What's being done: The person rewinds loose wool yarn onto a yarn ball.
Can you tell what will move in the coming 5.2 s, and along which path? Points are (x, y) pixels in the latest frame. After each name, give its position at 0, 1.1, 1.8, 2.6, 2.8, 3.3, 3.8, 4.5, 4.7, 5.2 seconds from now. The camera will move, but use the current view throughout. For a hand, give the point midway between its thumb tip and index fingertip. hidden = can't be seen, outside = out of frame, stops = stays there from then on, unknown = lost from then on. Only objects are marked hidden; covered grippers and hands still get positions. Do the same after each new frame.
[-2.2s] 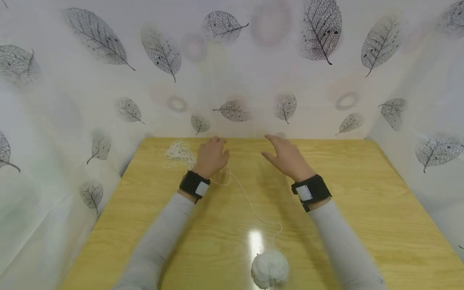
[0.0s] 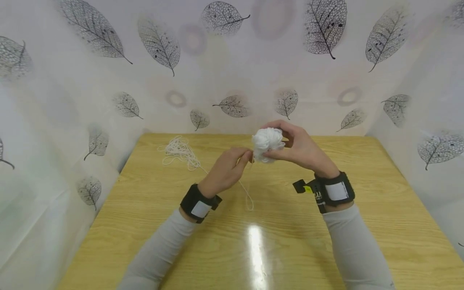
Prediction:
white yarn ball: (268, 144) (262, 132) (255, 158) (252, 165) (253, 166) (263, 151) (270, 139) (280, 132) (272, 137) (263, 158)
left hand: (253, 159) (260, 156) (244, 144) (241, 148) (243, 146) (251, 145) (264, 160) (272, 164) (267, 162) (254, 150)
right hand: (264, 142) (260, 131) (252, 154) (248, 163) (249, 163) (263, 148) (272, 135) (280, 129) (271, 135) (260, 157)

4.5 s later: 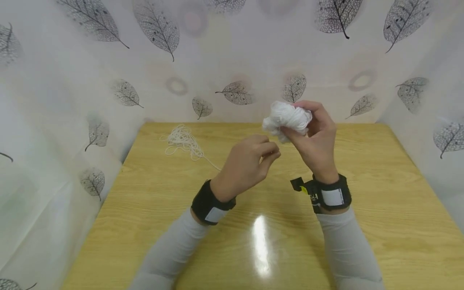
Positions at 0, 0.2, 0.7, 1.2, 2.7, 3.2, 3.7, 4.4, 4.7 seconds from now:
white yarn ball: (287, 121) (279, 126) (269, 149) (268, 155) (284, 130) (276, 135) (272, 149) (267, 160) (268, 160)
left hand: (279, 155) (273, 154) (260, 140) (256, 135) (274, 160) (275, 165) (264, 152) (255, 138) (254, 138)
right hand: (288, 117) (278, 124) (266, 148) (264, 148) (284, 126) (274, 134) (265, 149) (265, 156) (265, 155)

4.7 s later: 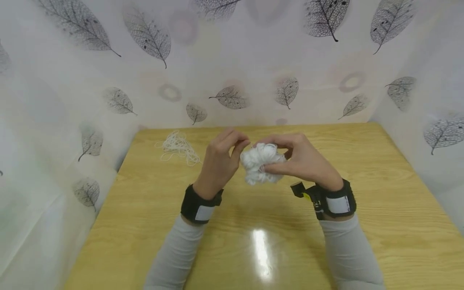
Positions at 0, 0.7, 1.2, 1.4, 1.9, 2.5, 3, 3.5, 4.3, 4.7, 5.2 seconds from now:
white yarn ball: (262, 163) (267, 145) (277, 128) (274, 130) (264, 140) (261, 154) (263, 148) (276, 128) (258, 153) (262, 158) (276, 135)
tangle of loose white yarn: (179, 147) (179, 147) (179, 147) (186, 151) (191, 155) (191, 153) (195, 153) (216, 166) (234, 184) (234, 186) (242, 192)
left hand: (248, 142) (253, 148) (270, 160) (270, 160) (261, 153) (251, 147) (250, 148) (271, 160) (245, 143) (246, 142) (262, 154)
right hand: (259, 159) (270, 142) (280, 126) (275, 127) (264, 139) (258, 154) (266, 147) (279, 127) (260, 153) (267, 159) (275, 128)

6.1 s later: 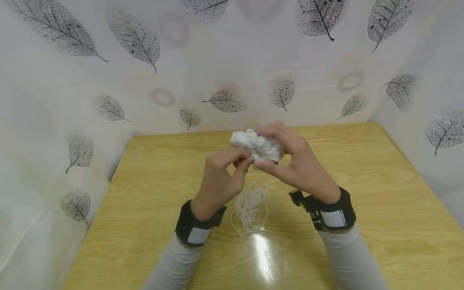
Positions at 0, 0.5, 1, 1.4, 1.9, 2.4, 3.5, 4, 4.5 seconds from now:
white yarn ball: (257, 146) (258, 155) (257, 163) (265, 154) (270, 137) (261, 143) (262, 172) (266, 147) (284, 128)
left hand: (252, 162) (243, 157) (236, 152) (246, 155) (261, 166) (247, 161) (244, 158) (248, 160) (267, 173)
right hand: (255, 150) (253, 160) (257, 166) (266, 158) (268, 141) (258, 146) (267, 173) (266, 153) (283, 133)

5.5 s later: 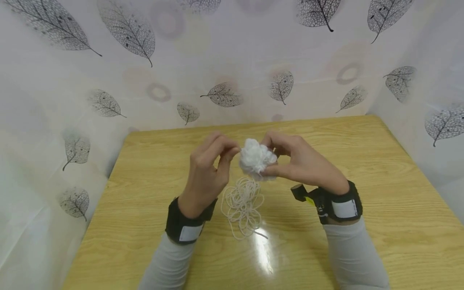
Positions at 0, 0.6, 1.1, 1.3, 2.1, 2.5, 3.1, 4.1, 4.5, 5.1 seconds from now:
white yarn ball: (257, 159) (266, 154) (272, 129) (259, 138) (260, 174) (272, 155) (272, 132) (265, 169) (263, 168) (269, 137)
left hand: (238, 149) (249, 155) (270, 169) (256, 162) (244, 151) (253, 157) (264, 168) (248, 154) (244, 151) (257, 159)
right hand: (263, 165) (269, 161) (274, 138) (264, 148) (270, 180) (273, 154) (268, 134) (262, 169) (260, 171) (267, 140)

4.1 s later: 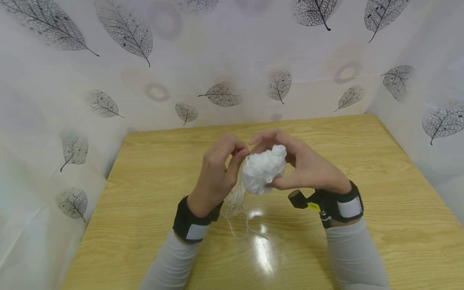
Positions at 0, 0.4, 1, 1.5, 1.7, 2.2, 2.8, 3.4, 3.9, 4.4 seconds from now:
white yarn ball: (263, 168) (262, 167) (267, 136) (272, 140) (264, 152) (256, 170) (260, 148) (262, 129) (265, 133) (266, 137)
left hand: (246, 153) (242, 150) (255, 159) (251, 155) (244, 152) (243, 153) (249, 156) (254, 157) (249, 154) (251, 153)
right hand: (260, 168) (258, 171) (265, 140) (272, 140) (262, 154) (252, 177) (255, 151) (266, 130) (264, 130) (267, 133)

